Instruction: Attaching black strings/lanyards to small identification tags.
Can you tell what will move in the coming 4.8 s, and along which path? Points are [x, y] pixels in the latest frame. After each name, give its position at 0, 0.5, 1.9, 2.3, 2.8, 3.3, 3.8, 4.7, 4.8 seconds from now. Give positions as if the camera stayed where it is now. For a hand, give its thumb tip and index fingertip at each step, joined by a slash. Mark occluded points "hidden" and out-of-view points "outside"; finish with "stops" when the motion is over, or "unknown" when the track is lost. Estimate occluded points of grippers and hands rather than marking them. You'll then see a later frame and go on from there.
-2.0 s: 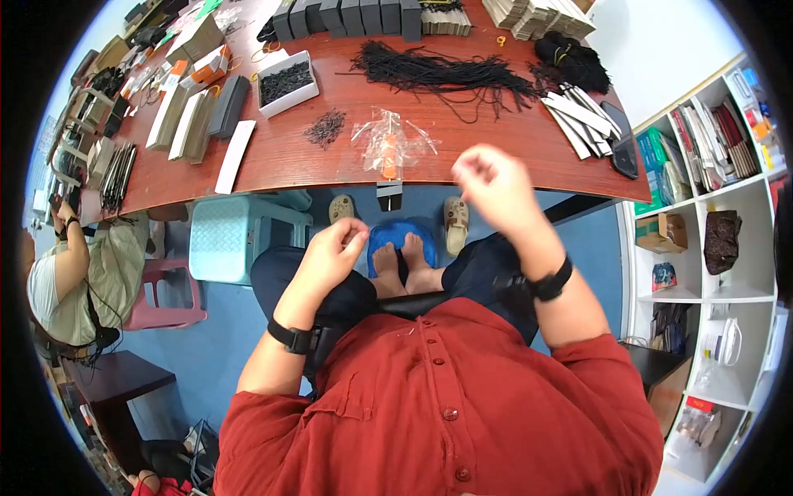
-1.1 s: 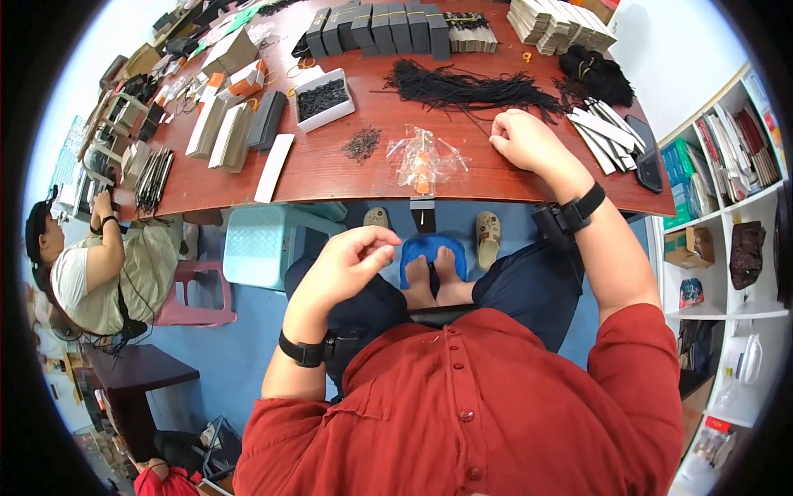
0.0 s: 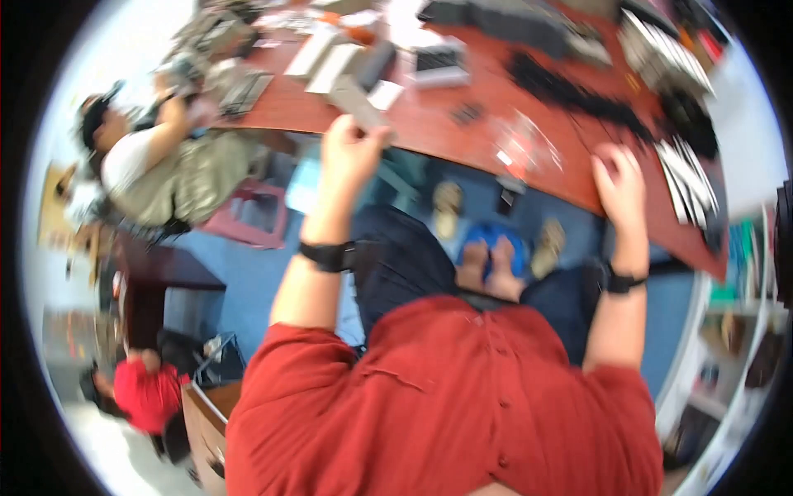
grey-beige paper tag: [358, 104] [496, 219] [503, 198] stops
thin black string: [590, 145] [586, 142] [528, 199] [537, 211] [535, 237] [515, 256] [517, 301] [526, 267] [523, 262]
left hand: [384, 132]/[378, 123] [493, 235]/[490, 233] [441, 138]/[453, 145] [393, 133]/[404, 135] [412, 155]/[424, 160] [499, 239]/[504, 237] [509, 280]/[515, 274] [523, 260]/[527, 253] [516, 255]/[516, 249]
right hand: [598, 161]/[601, 155] [598, 161]/[599, 159] [586, 254]/[580, 256] [609, 245]/[603, 257] [642, 253]/[634, 270] [537, 262]/[523, 264] [533, 281]/[521, 285] [532, 266]/[520, 261] [530, 264]/[515, 260]

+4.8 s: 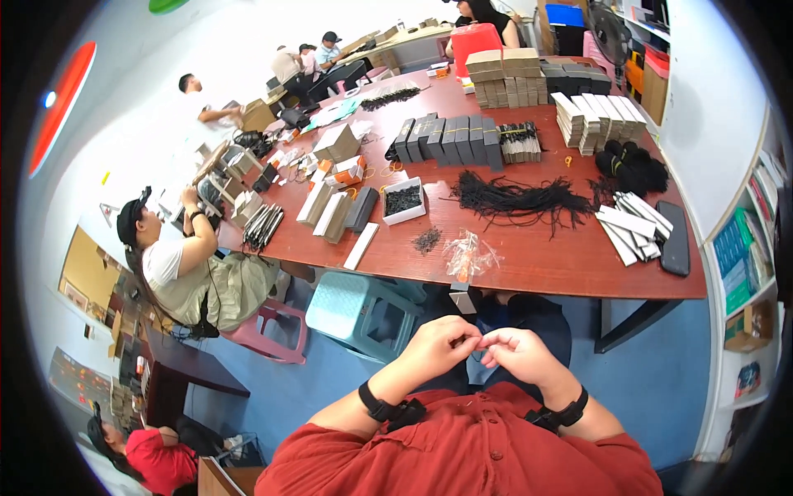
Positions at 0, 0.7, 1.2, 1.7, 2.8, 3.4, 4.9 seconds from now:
thin black string: [478, 346] [458, 338] [464, 346] [475, 332] [465, 331] [458, 330] [481, 325]
left hand: [475, 342]/[474, 338] [450, 337]/[451, 333] [460, 346]/[459, 342] [472, 331]/[473, 329] [461, 327]/[460, 329] [451, 328]/[460, 314] [430, 268]/[432, 270]
right hand: [490, 348]/[477, 347] [462, 340]/[461, 338] [466, 346]/[464, 350] [475, 333]/[468, 342] [465, 336]/[464, 348] [464, 333]/[462, 346] [486, 330]/[487, 329]

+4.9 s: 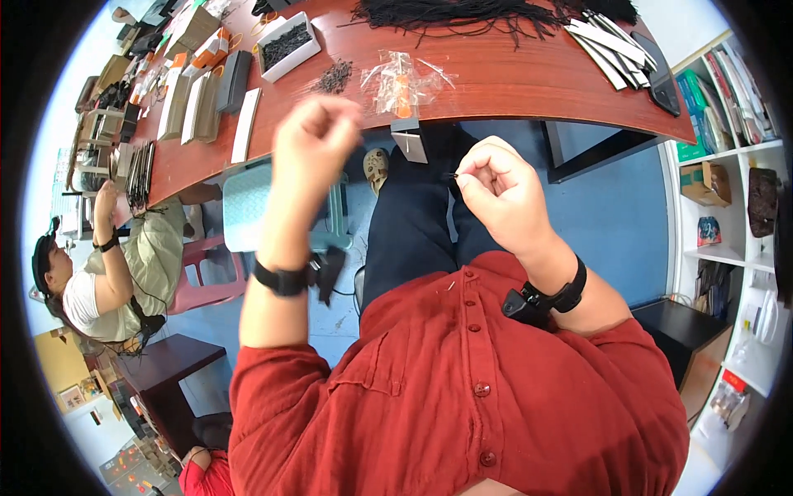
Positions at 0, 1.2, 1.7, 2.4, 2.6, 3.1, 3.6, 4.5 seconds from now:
thin black string: [454, 176] [442, 182] [442, 182] [432, 186] [433, 194] [442, 196] [434, 175] [421, 218]
left hand: [349, 116]/[353, 118] [426, 193]/[405, 206] [427, 193]/[405, 206] [422, 199]/[411, 198] [425, 204]/[426, 182] [431, 192]/[427, 185] [434, 182]/[437, 169] [429, 219]/[428, 215]
right hand: [462, 182]/[465, 181] [443, 191]/[455, 192] [447, 189]/[457, 190] [437, 190]/[439, 187] [435, 196]/[437, 194] [447, 196]/[445, 191] [443, 178]/[434, 180] [432, 216]/[430, 203]

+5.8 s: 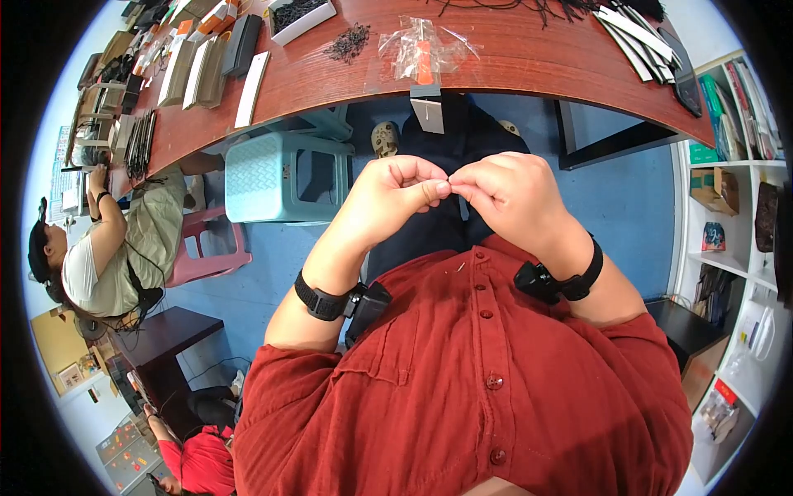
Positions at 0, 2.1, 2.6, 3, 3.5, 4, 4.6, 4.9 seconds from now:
thin black string: [449, 186] [451, 163] [463, 184] [446, 180] [445, 170] [445, 178] [439, 180] [436, 188]
left hand: [444, 184]/[445, 185] [436, 155]/[437, 153] [455, 177]/[460, 180] [444, 166]/[439, 165] [440, 158]/[438, 157] [434, 186]/[435, 166] [428, 186]/[426, 178] [411, 186]/[409, 189]
right hand: [459, 186]/[459, 181] [457, 162]/[445, 139] [462, 175]/[466, 177] [453, 178]/[453, 184] [451, 168]/[449, 168] [445, 177]/[446, 176] [441, 184]/[441, 182] [442, 192]/[446, 194]

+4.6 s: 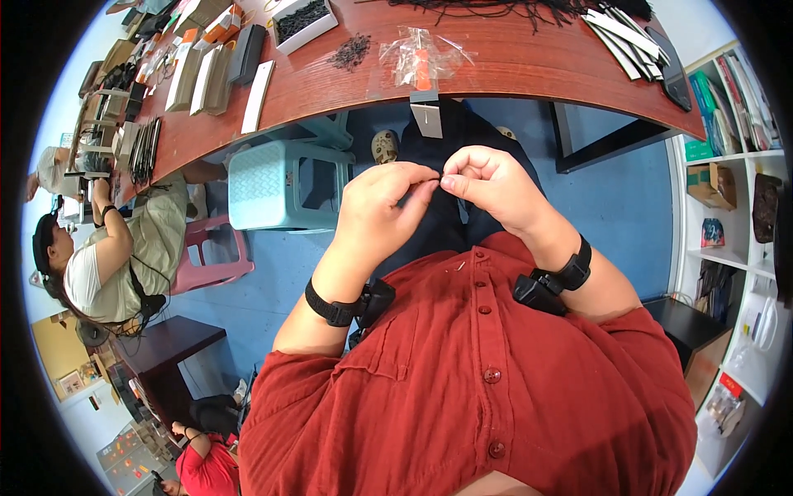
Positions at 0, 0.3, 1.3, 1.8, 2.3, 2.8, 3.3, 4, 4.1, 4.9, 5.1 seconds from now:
grey-beige paper tag: [426, 120] [426, 120] [426, 120] [427, 120] [429, 137] [435, 140] [439, 150] [451, 198] [442, 182] [561, 17] [615, 7]
thin black string: [440, 180] [437, 188] [434, 136] [437, 138] [436, 141] [440, 147] [431, 153] [449, 184] [439, 182] hidden hidden
left hand: [429, 186]/[427, 178] [413, 186]/[412, 189] [427, 194]/[423, 190] [423, 156]/[413, 107] [425, 146]/[417, 127] [426, 148]/[427, 143] [420, 153]/[419, 158] [441, 185]/[447, 182] [436, 172]/[443, 177] [395, 104]/[430, 109] outside/[519, 453]
right hand: [441, 183]/[442, 182] [443, 192]/[447, 194] [447, 159]/[436, 156] [447, 151]/[446, 123] [443, 158]/[442, 132] [437, 154]/[449, 172] [441, 163]/[455, 176] [442, 179]/[438, 199] [447, 163]/[443, 198] [565, 48]/[581, 34] [619, 25]/[630, 14]

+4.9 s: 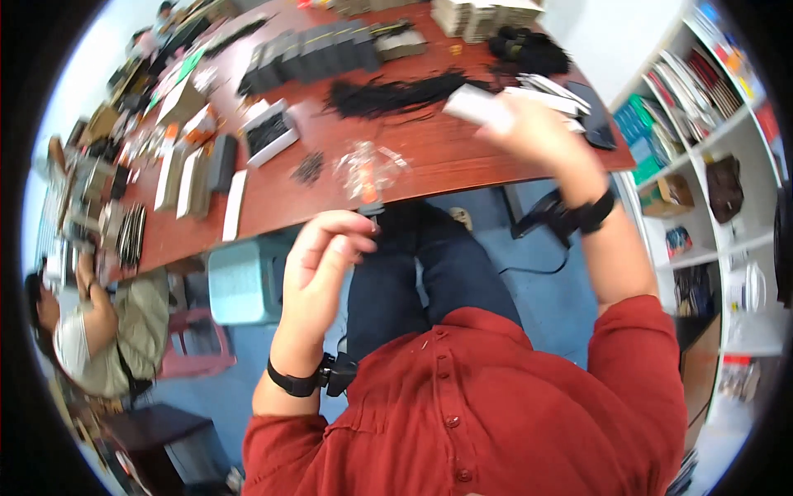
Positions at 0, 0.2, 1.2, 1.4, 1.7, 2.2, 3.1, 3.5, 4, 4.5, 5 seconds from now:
grey-beige paper tag: [478, 108] [532, 75] hidden hidden hidden hidden hidden hidden hidden hidden hidden
grey-beige paper tag: hidden hidden [316, 253] [380, 253] [381, 242] [379, 225] stops
thin black string: hidden hidden hidden hidden hidden [457, 112] [477, 189] [468, 209] [457, 232] [458, 235] [382, 252]
left hand: [342, 229]/[368, 228] [389, 492]/[447, 459] [336, 265]/[329, 245] [389, 265]/[389, 255] [385, 245]/[388, 244] [366, 252]/[361, 243] [358, 165]/[378, 159] [297, 223]/[309, 218] [392, 277]/[403, 276] [353, 253]/[361, 252] [375, 259]/[370, 251]
right hand: [487, 134]/[501, 115] [537, 91]/[547, 75] [408, 256]/[402, 239] [386, 248]/[386, 242] [387, 236]/[393, 235] [459, 125]/[473, 125] [584, 220]/[581, 216] [560, 220]/[562, 221] [539, 194]/[534, 182] [566, 185]/[559, 172] [420, 260]/[389, 237]

